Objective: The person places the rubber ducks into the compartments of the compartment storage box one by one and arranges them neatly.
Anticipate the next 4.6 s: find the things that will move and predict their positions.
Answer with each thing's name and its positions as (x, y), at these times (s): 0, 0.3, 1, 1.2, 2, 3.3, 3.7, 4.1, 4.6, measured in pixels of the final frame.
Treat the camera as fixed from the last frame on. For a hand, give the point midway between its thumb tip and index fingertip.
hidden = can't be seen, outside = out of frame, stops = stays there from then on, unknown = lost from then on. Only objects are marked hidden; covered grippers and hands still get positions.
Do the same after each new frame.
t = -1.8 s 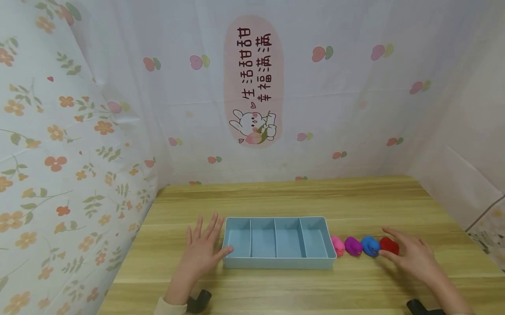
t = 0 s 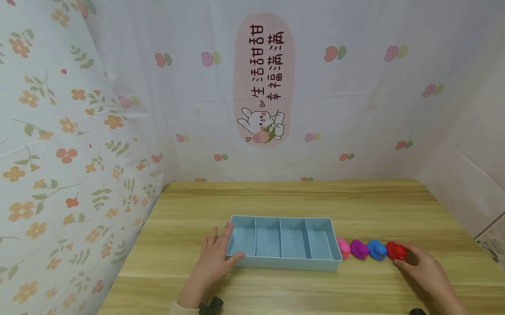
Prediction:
red rubber duck: (396, 251) (397, 252) (397, 238) (390, 234) (358, 223) (315, 220) (305, 223) (294, 225) (278, 224)
right hand: (399, 252) (401, 251) (403, 239) (395, 234) (363, 224) (319, 220) (307, 223) (296, 225) (280, 225)

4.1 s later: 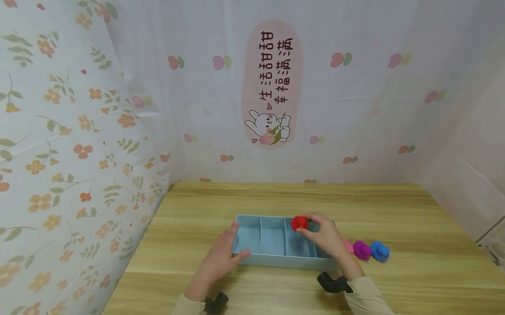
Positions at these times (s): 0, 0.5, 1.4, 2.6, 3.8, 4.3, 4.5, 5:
red rubber duck: (299, 224) (284, 223) (250, 230) (246, 237) stops
right hand: (301, 225) (285, 225) (250, 233) (249, 241) (259, 230) (271, 230) (276, 230) (294, 229)

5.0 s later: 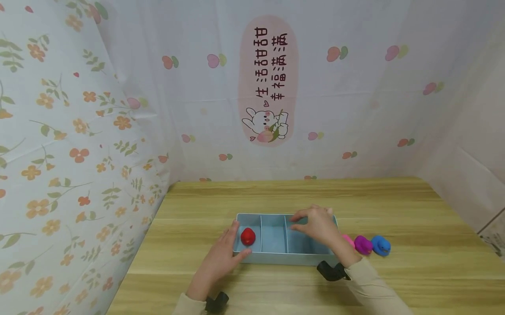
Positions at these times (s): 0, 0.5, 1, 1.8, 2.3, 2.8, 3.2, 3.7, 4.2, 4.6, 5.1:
blue rubber duck: (381, 246) (381, 246) (381, 246) (381, 246) (381, 245) (381, 244) (381, 236) (373, 229) (356, 223) (340, 223) (317, 220)
right hand: (294, 226) (319, 225) (353, 228) (381, 239) (381, 245) (383, 243) (384, 237) (374, 229) (358, 224) (342, 223) (319, 221)

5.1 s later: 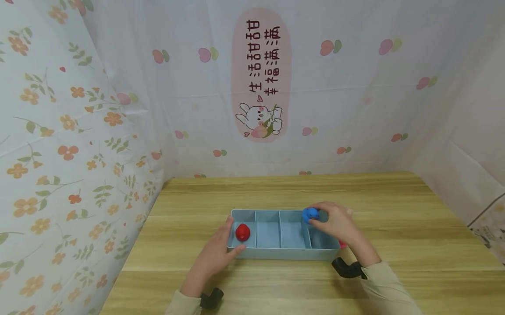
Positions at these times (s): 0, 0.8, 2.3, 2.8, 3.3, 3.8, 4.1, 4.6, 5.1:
blue rubber duck: (311, 215) (279, 219) (266, 233) stops
right hand: (312, 216) (280, 222) (268, 237) (268, 234) (275, 227) (290, 225) (303, 224) (327, 225) (349, 229)

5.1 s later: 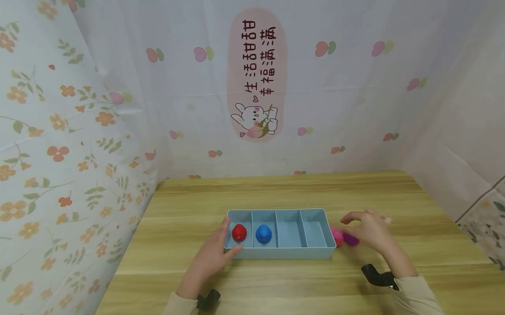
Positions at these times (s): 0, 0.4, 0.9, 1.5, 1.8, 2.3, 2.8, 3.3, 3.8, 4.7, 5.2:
purple rubber duck: (351, 239) (351, 239) (351, 239) (352, 236) (351, 235) (351, 225) (338, 216) (316, 217) (298, 222) (288, 233) (287, 233)
right hand: (344, 228) (351, 231) (354, 238) (353, 239) (355, 237) (354, 227) (341, 218) (318, 220) (300, 225) (289, 237) (289, 238)

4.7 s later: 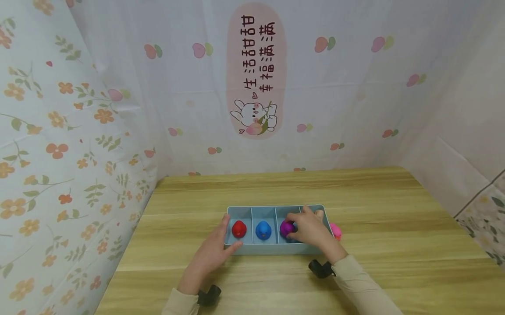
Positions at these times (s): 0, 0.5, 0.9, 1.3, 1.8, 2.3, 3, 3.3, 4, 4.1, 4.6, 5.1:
pink rubber duck: (336, 232) (336, 232) (336, 232) (336, 232) (336, 232) (336, 232) (336, 232) (337, 231) (338, 230) (339, 229) (340, 221) (339, 211)
right hand: (289, 233) (288, 235) (288, 228) (296, 219) (314, 217) (334, 219) (339, 231) (336, 233) (338, 233) (339, 232) (343, 223) (341, 215)

